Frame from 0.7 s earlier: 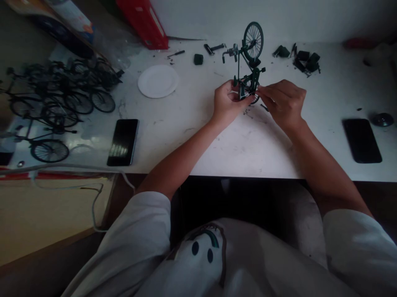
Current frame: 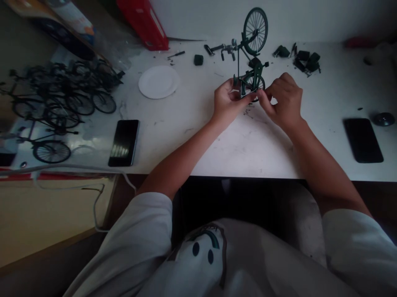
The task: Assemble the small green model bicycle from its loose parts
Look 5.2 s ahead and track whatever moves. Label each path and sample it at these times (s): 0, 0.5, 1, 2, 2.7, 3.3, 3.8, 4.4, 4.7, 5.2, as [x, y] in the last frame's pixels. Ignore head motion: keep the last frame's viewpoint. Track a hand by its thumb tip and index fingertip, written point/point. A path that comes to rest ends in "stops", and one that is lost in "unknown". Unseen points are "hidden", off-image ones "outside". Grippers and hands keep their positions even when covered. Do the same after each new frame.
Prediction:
small green model bicycle: [251, 59] [249, 56] [249, 56] [252, 59] [252, 60] [251, 62] [251, 62] [252, 59] [261, 66] [265, 64]
left hand: [259, 89]/[248, 79] [254, 88]/[246, 79] [255, 89]/[248, 81] [252, 92]/[247, 85] [252, 95]/[253, 86] [252, 93]/[250, 83] [252, 92]/[250, 82] [249, 92]/[248, 81] [251, 94]/[253, 81] [254, 94]/[255, 82]
right hand: [256, 95]/[258, 100] [254, 94]/[252, 88] [255, 93]/[253, 87] [257, 90]/[260, 102] [259, 87]/[259, 103] [259, 87]/[259, 105] [257, 87]/[258, 103] [256, 91]/[258, 102] [258, 88]/[258, 106] [263, 84]/[261, 108]

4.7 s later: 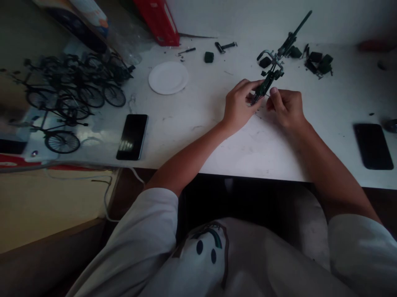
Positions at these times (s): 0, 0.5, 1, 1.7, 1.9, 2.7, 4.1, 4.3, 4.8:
small green model bicycle: [274, 66] [279, 64] [268, 58] [273, 61] [268, 57] [266, 60] [265, 58] stops
left hand: [261, 94]/[265, 81] [265, 94]/[267, 82] [264, 92]/[261, 79] [264, 92]/[265, 77] [263, 91]/[262, 76] [268, 95]/[263, 79] [269, 90]/[261, 80] [267, 88]/[259, 81] [263, 85]/[258, 84]
right hand: [271, 89]/[268, 107] [277, 84]/[271, 109] [275, 87]/[271, 102] [276, 86]/[268, 104] [268, 91]/[267, 92] [272, 94]/[272, 89] [270, 91]/[265, 80] [270, 91]/[265, 78] [265, 94]/[267, 79]

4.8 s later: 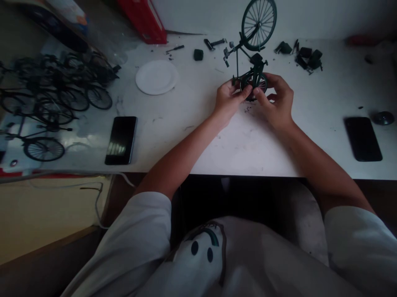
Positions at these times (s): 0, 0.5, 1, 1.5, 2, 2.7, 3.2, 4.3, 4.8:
small green model bicycle: [251, 53] [251, 53] [250, 54] [251, 75] [233, 64] [227, 61] [225, 63] [227, 64] [233, 62]
left hand: [254, 81]/[249, 81] [250, 80]/[248, 75] [253, 83]/[250, 83] [258, 85]/[257, 81] [242, 71]/[240, 76] [237, 74]/[233, 77] [235, 70]/[232, 76] [239, 75]/[231, 78] [244, 84]/[236, 76]
right hand: [256, 91]/[258, 75] [254, 91]/[260, 76] [252, 93]/[254, 85] [258, 90]/[258, 79] [247, 101]/[242, 98] [249, 106]/[255, 101] [249, 104]/[252, 100] [252, 95]/[248, 100] [263, 87]/[260, 80]

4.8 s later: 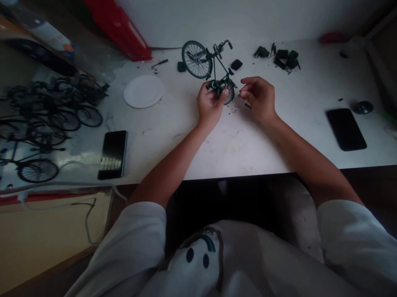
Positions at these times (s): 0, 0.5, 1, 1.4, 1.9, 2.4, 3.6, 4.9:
small green model bicycle: [212, 70] [218, 73] [221, 77] [221, 79] [225, 80] [224, 80] [213, 73] [215, 75]
left hand: [225, 90]/[217, 83] [226, 97]/[222, 85] [230, 99]/[226, 88] [231, 99]/[227, 89] [231, 99]/[229, 88] [232, 100]/[230, 90] [226, 95]/[221, 71] [227, 97]/[220, 77]
right hand: [240, 91]/[240, 84] [240, 94]/[244, 78] [239, 88]/[247, 74] [240, 86]/[247, 76] [242, 91]/[247, 77] [240, 94]/[246, 80] [241, 86]/[247, 79] [238, 91]/[232, 97]

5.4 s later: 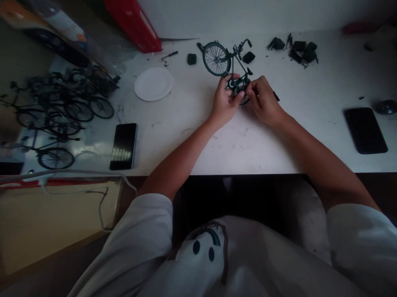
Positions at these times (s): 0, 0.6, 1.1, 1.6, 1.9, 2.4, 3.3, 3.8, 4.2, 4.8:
left hand: [245, 91]/[240, 67] [243, 94]/[240, 71] [241, 93]/[237, 72] [241, 92]/[237, 70] [242, 92]/[240, 72] [240, 94]/[238, 72] [242, 92]/[239, 69] [241, 92]/[238, 69] [242, 93]/[238, 73] [241, 93]/[241, 76]
right hand: [249, 89]/[241, 90] [245, 91]/[242, 94] [243, 93]/[244, 97] [244, 96]/[244, 99] [241, 95]/[247, 98] [246, 88]/[248, 103] [247, 87]/[249, 102] [240, 95]/[245, 94] [243, 91]/[248, 98] [242, 92]/[248, 95]

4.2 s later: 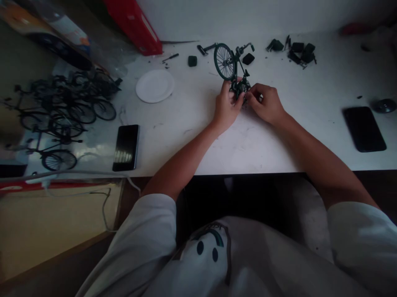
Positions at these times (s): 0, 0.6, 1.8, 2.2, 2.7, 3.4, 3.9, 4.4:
small green model bicycle: [236, 72] [236, 71] [237, 69] [242, 69] [243, 68] [237, 70] stops
left hand: [242, 94]/[239, 74] [242, 93]/[242, 77] [242, 91]/[241, 77] [246, 92]/[244, 79] [246, 91]/[246, 79] [244, 91]/[243, 77] stops

